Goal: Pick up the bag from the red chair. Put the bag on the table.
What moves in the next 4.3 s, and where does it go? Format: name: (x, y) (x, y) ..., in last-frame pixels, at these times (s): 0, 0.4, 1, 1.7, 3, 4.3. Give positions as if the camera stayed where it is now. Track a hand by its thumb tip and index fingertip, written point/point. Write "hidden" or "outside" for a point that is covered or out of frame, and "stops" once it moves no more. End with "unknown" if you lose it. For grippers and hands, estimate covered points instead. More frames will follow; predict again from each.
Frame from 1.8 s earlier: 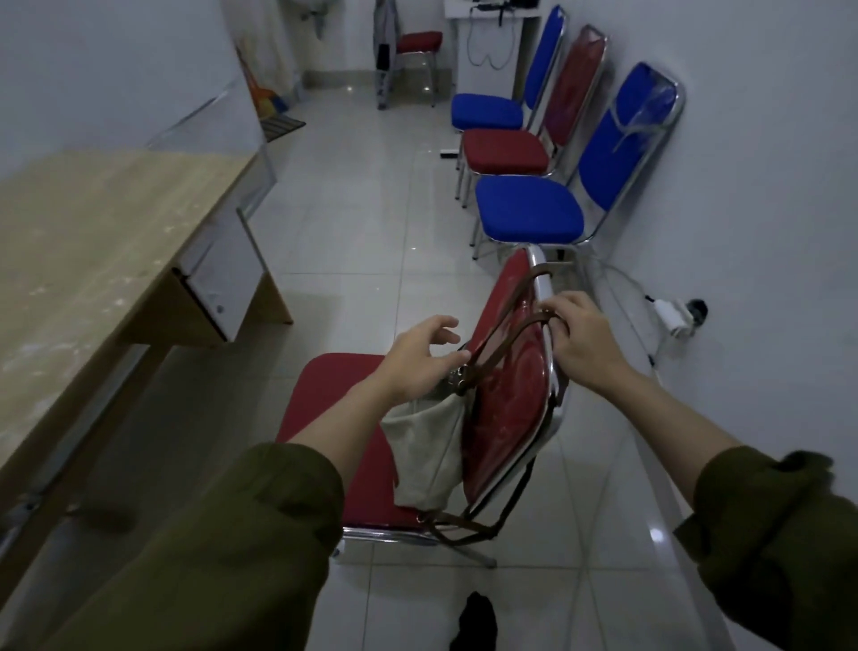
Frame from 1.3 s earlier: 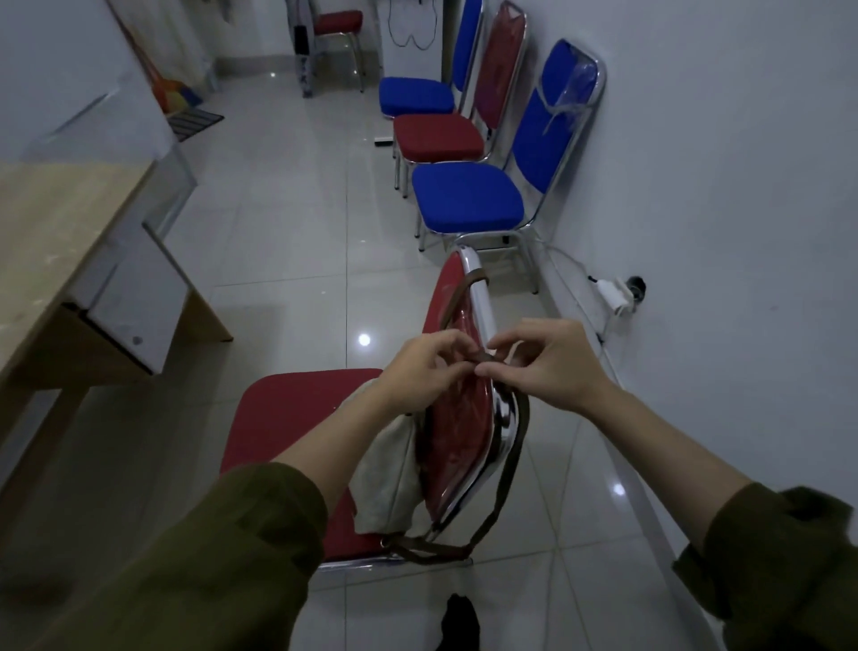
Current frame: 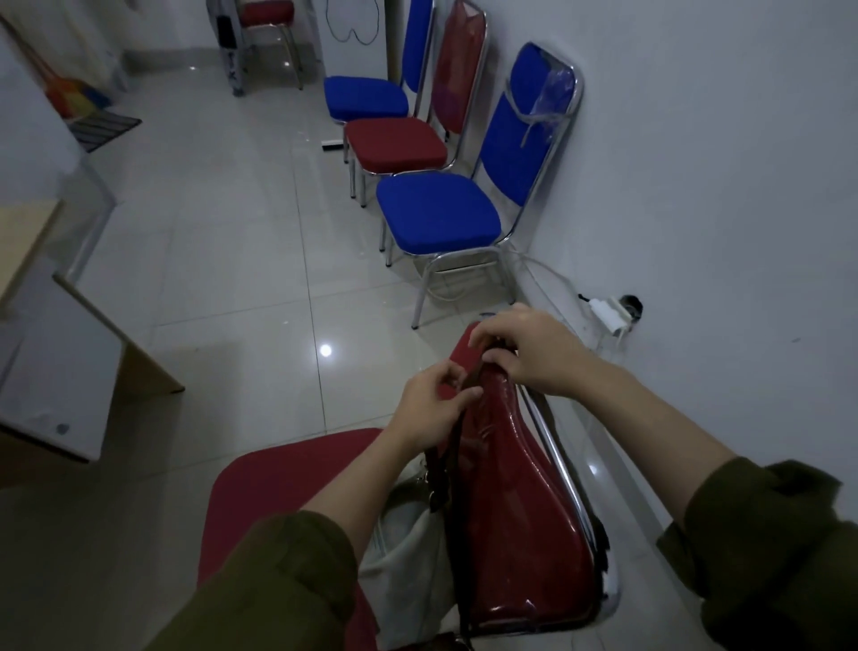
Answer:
beige bag with brown straps: (406, 564) (404, 533) (372, 551) (376, 553) outside hidden
left hand: (483, 389)/(469, 391) (451, 333)/(445, 335) (304, 384)/(298, 378) (307, 552)/(312, 507) unknown
right hand: (487, 349)/(473, 343) (496, 303)/(475, 299) (359, 462)/(343, 432) (394, 522)/(387, 520) unknown

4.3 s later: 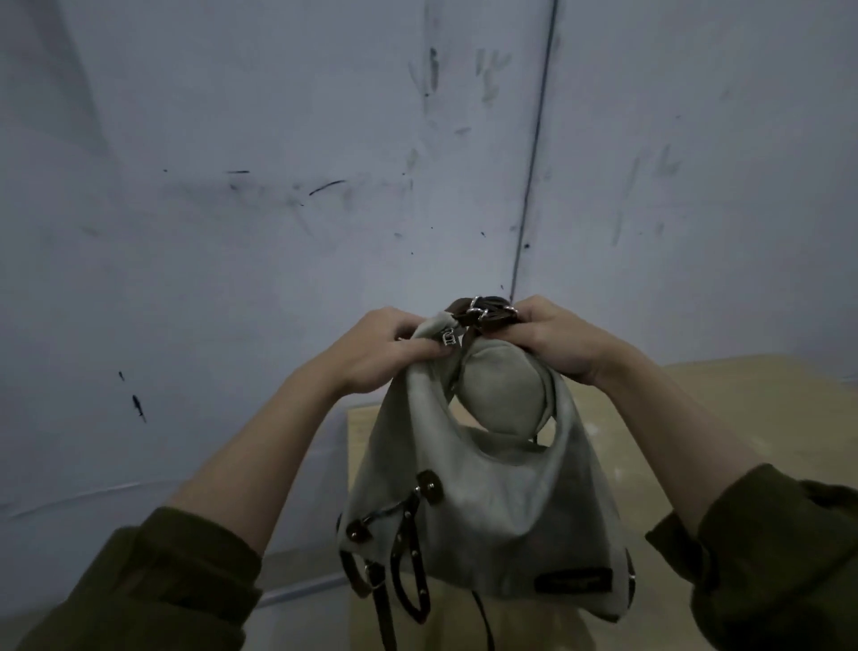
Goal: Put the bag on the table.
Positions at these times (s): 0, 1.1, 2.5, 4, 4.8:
beige bag with brown straps: (483, 490) (436, 389) (420, 363) (460, 383) (428, 382)
left hand: (450, 350)/(421, 363) (391, 328)/(389, 349) (360, 389)/(362, 396) (399, 415)/(405, 419) (370, 417)/(369, 412)
right hand: (477, 333)/(477, 353) (475, 360)/(470, 356) (477, 392)/(474, 400) (514, 406)/(520, 403) (482, 403)/(489, 409)

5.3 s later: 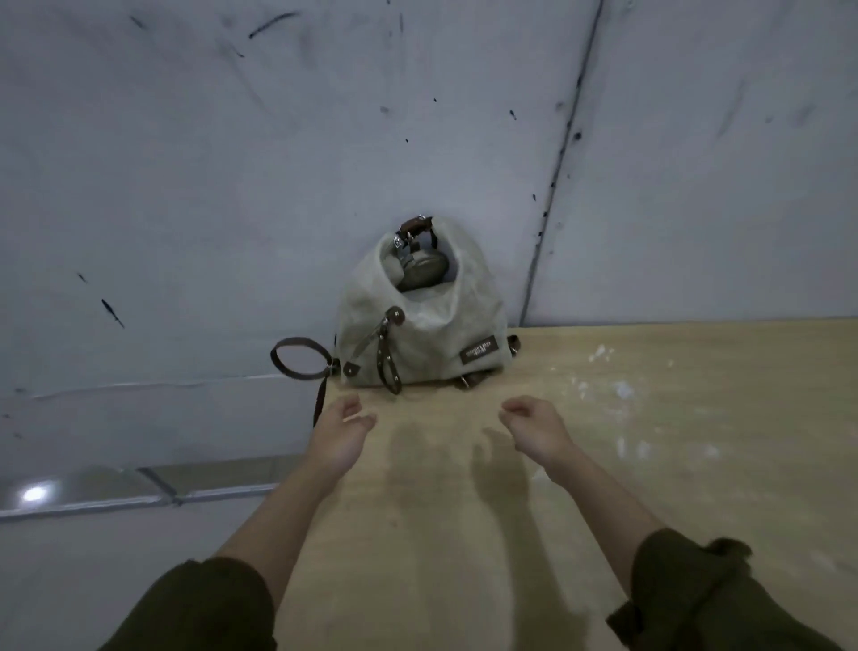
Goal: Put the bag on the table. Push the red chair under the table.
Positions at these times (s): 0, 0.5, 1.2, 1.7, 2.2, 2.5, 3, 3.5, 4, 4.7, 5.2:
left hand: (374, 411)/(361, 395) outside unknown
right hand: (499, 413)/(497, 407) outside unknown

